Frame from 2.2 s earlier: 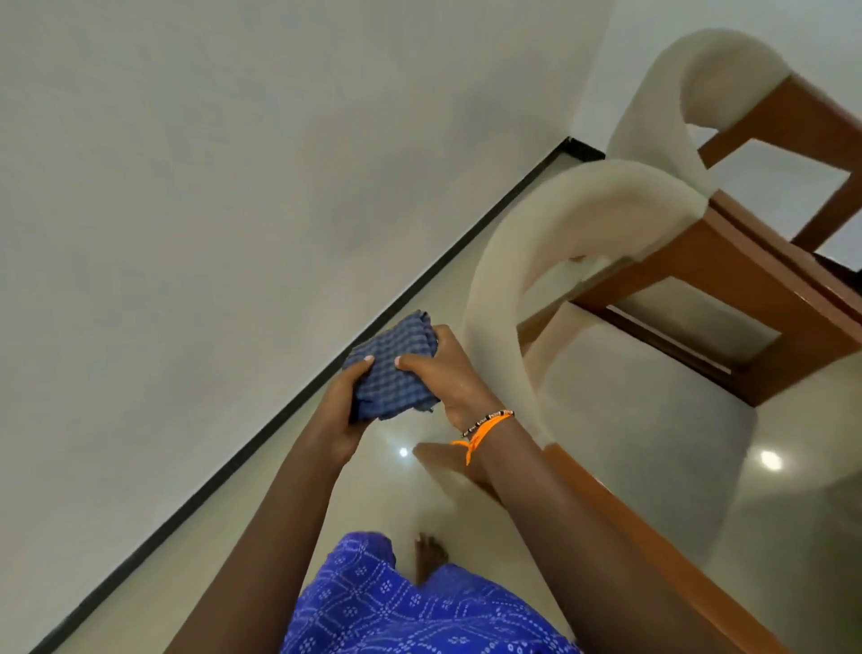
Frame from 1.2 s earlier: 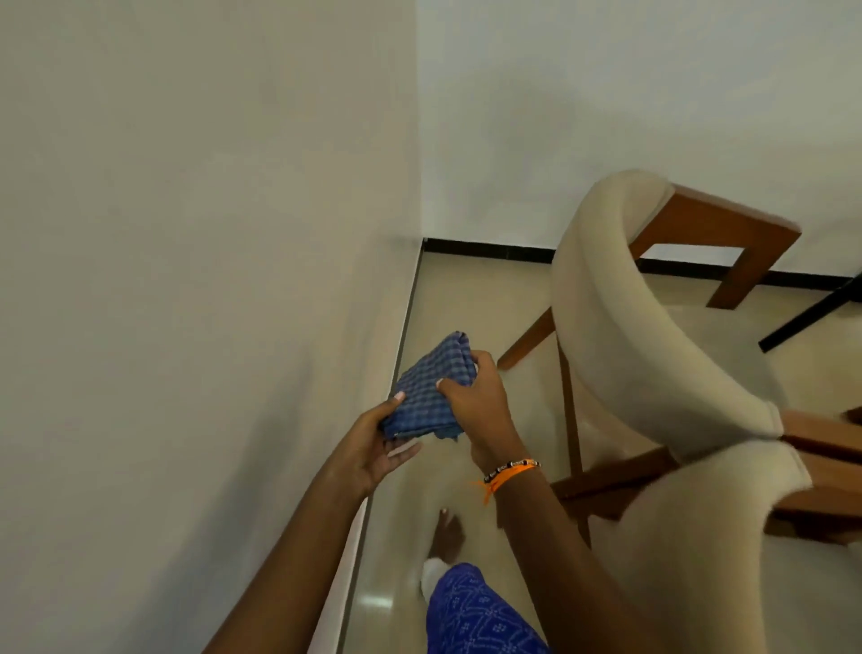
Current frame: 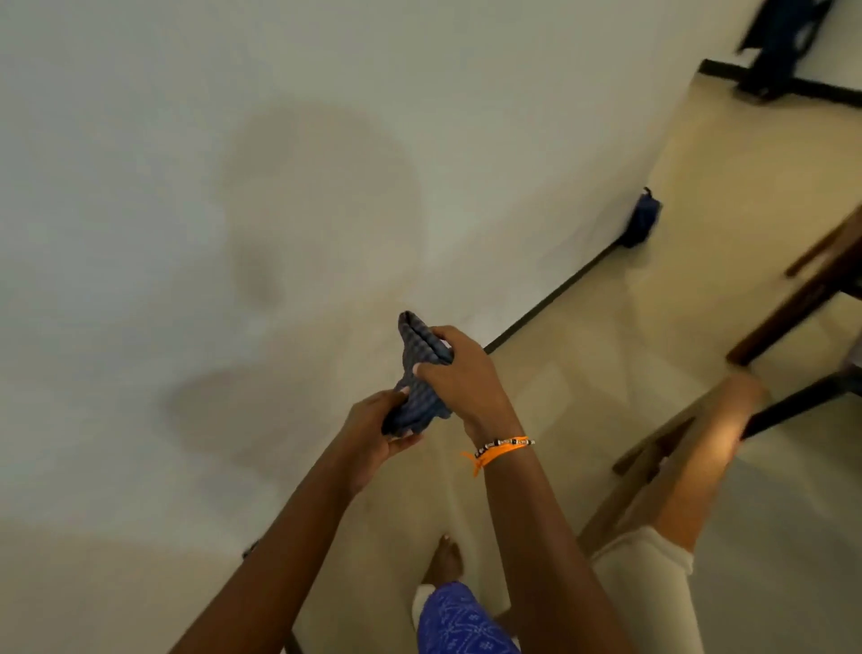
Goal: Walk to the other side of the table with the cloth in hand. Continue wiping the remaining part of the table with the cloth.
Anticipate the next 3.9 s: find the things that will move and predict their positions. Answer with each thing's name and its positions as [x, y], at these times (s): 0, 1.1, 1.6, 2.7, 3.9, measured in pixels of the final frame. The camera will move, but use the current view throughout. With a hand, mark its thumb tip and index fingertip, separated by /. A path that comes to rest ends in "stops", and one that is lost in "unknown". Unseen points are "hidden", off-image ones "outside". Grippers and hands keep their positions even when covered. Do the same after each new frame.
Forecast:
blue checkered cloth: [420, 373] [849, 214] outside outside outside
left hand: [406, 396]/[416, 398] [832, 206]/[844, 202] outside outside outside
right hand: [421, 359]/[419, 330] outside outside outside outside

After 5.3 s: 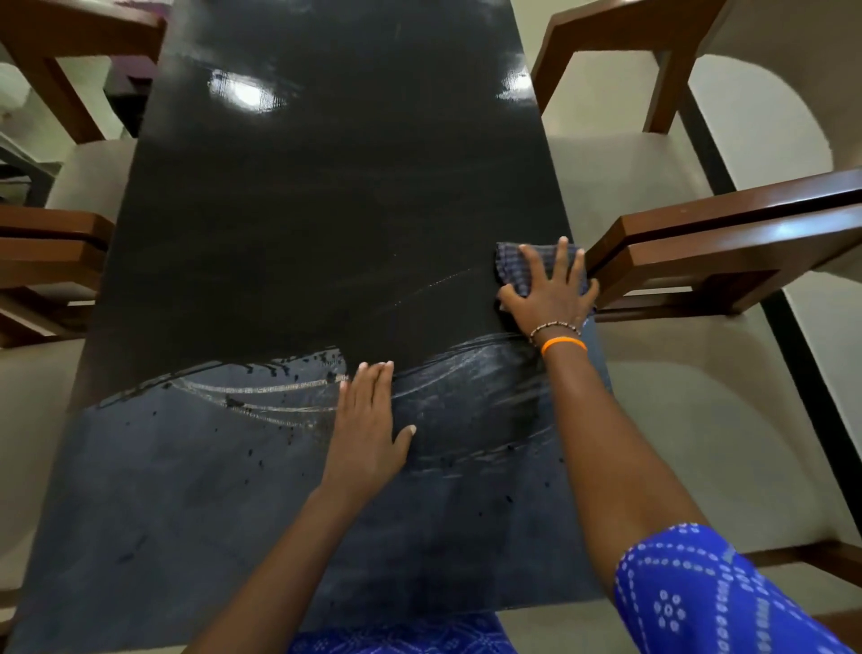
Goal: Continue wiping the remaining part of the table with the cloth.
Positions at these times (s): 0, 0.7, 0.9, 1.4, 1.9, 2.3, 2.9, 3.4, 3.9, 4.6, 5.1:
blue checkered cloth: [541, 276] [532, 331] [475, 309] [186, 347] [104, 410] [387, 354] [316, 371] [577, 375] [315, 398] [153, 472] [286, 460]
left hand: [412, 416]/[385, 355] [401, 433]/[381, 378] [337, 445]/[311, 391] [118, 517]/[60, 479] [109, 541]/[61, 487] [152, 528]/[116, 473] [285, 492]/[241, 431] [373, 489]/[326, 422] [230, 530]/[171, 477] [107, 626]/[26, 562] [96, 635]/outside
right hand: [503, 292]/[525, 253] [489, 348]/[521, 301] [431, 319]/[462, 273] [141, 380]/[148, 322] [90, 452]/[71, 402] [353, 371]/[370, 324] [284, 403]/[281, 355] [537, 379]/[561, 339] [274, 415]/[282, 365] [135, 519]/[122, 462] [253, 483]/[267, 429]

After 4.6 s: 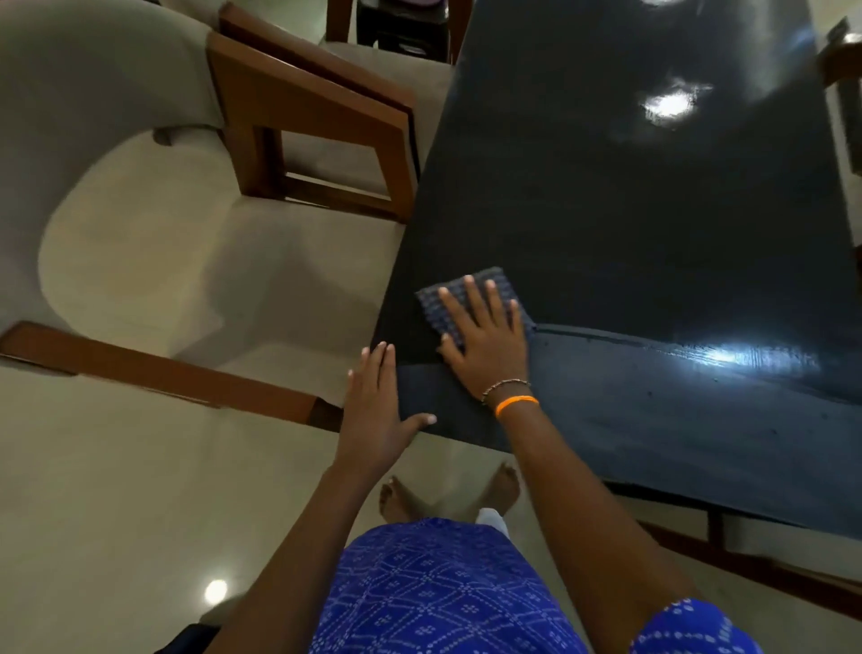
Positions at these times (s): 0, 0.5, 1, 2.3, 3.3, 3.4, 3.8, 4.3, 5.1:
blue checkered cloth: [473, 309] [584, 334] [403, 367] outside [633, 402] [587, 389] [400, 369] [457, 409] [850, 510]
left hand: [435, 410]/[384, 339] [425, 414]/[356, 344] [417, 455]/[347, 395] [686, 490]/[692, 449] [520, 472]/[514, 415] [494, 472]/[481, 413] [356, 472]/[332, 415] [410, 493]/[397, 431] [691, 509]/[732, 457]
right hand: [447, 341]/[448, 293] [540, 346]/[569, 305] [366, 406]/[369, 353] [814, 453]/[851, 416] [579, 405]/[606, 358] [534, 398]/[558, 348] [354, 393]/[361, 340] [420, 448]/[412, 397] [800, 536]/[811, 476]

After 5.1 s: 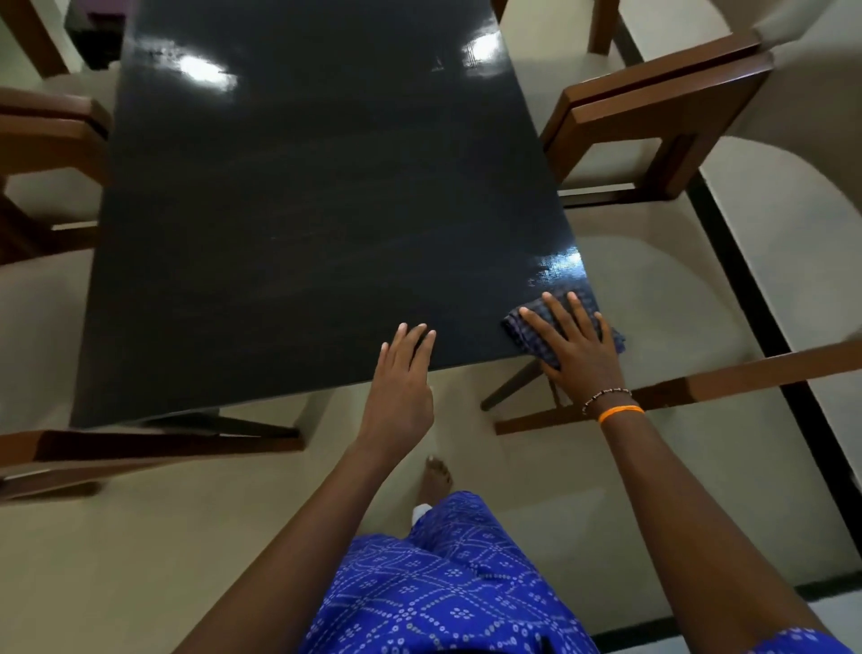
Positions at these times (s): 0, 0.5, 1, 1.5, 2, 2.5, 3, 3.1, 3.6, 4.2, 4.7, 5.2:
blue checkered cloth: [562, 328] [569, 248] [500, 248] [231, 254] [167, 308] [461, 269] [573, 303] [574, 308] [407, 346] [252, 365] [88, 399] outside
left hand: [418, 382]/[426, 323] [439, 353]/[428, 296] [390, 339]/[366, 284] [192, 360]/[141, 310] [145, 374]/[101, 319] [335, 365]/[322, 307] [423, 379]/[415, 323] [424, 379]/[415, 325] [354, 361]/[364, 350] [172, 448]/[194, 441] [34, 495]/[59, 489] outside
right hand: [541, 366]/[527, 313] [571, 265]/[579, 217] [466, 258]/[483, 222] [197, 280]/[202, 234] [154, 347]/[135, 299] [443, 290]/[449, 245] [547, 319]/[565, 278] [541, 326]/[565, 288] [384, 390]/[383, 320] [246, 405]/[212, 352] [74, 433]/[46, 405] outside

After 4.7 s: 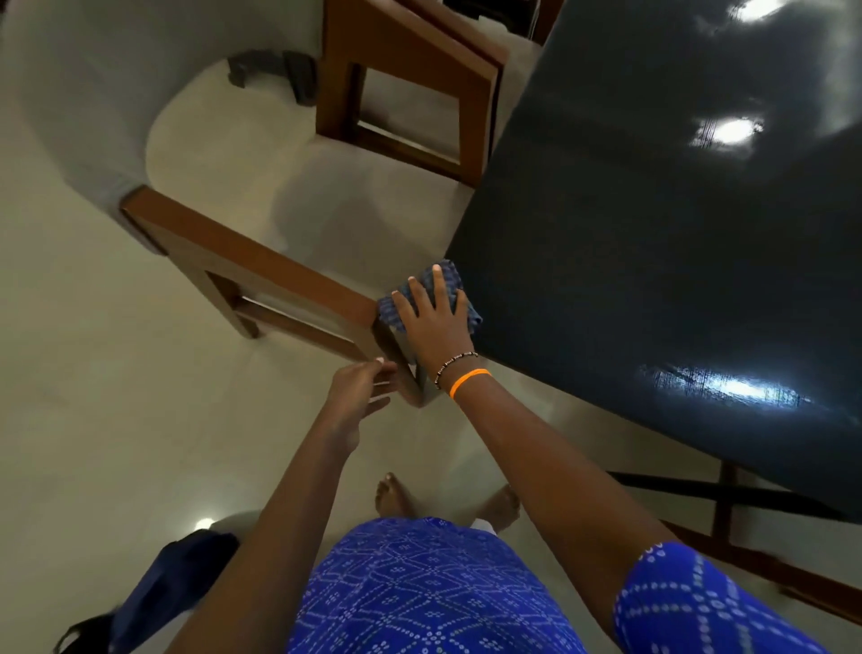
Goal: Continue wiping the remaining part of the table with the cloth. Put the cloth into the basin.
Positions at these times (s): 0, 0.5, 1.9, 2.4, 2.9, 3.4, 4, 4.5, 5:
blue checkered cloth: [430, 303] [374, 327] [715, 427] outside outside outside outside outside outside
left hand: [380, 359]/[398, 366] [367, 311]/[384, 304] [718, 403]/[693, 374] outside outside outside outside outside outside
right hand: [408, 323]/[398, 289] [368, 358]/[367, 302] [728, 440]/[737, 406] outside outside outside outside outside outside

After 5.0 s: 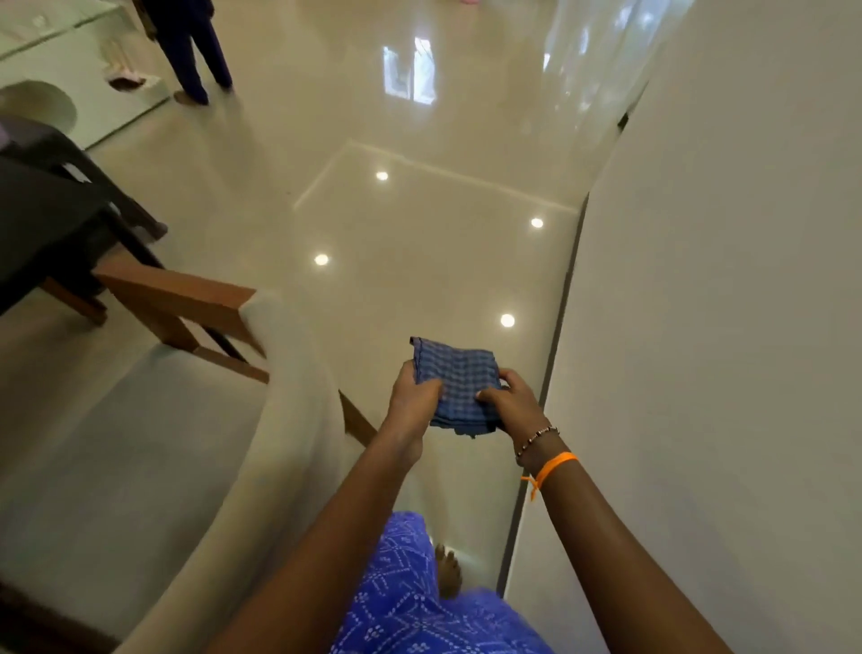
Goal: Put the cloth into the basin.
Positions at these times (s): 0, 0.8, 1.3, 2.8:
blue checkered cloth: [457, 386] [310, 164] [183, 100] outside
left hand: [434, 389]/[438, 361] [298, 163]/[288, 161] [173, 94]/[160, 96] outside
right hand: [477, 394]/[480, 375] [317, 156]/[316, 152] [199, 97]/[186, 93] outside

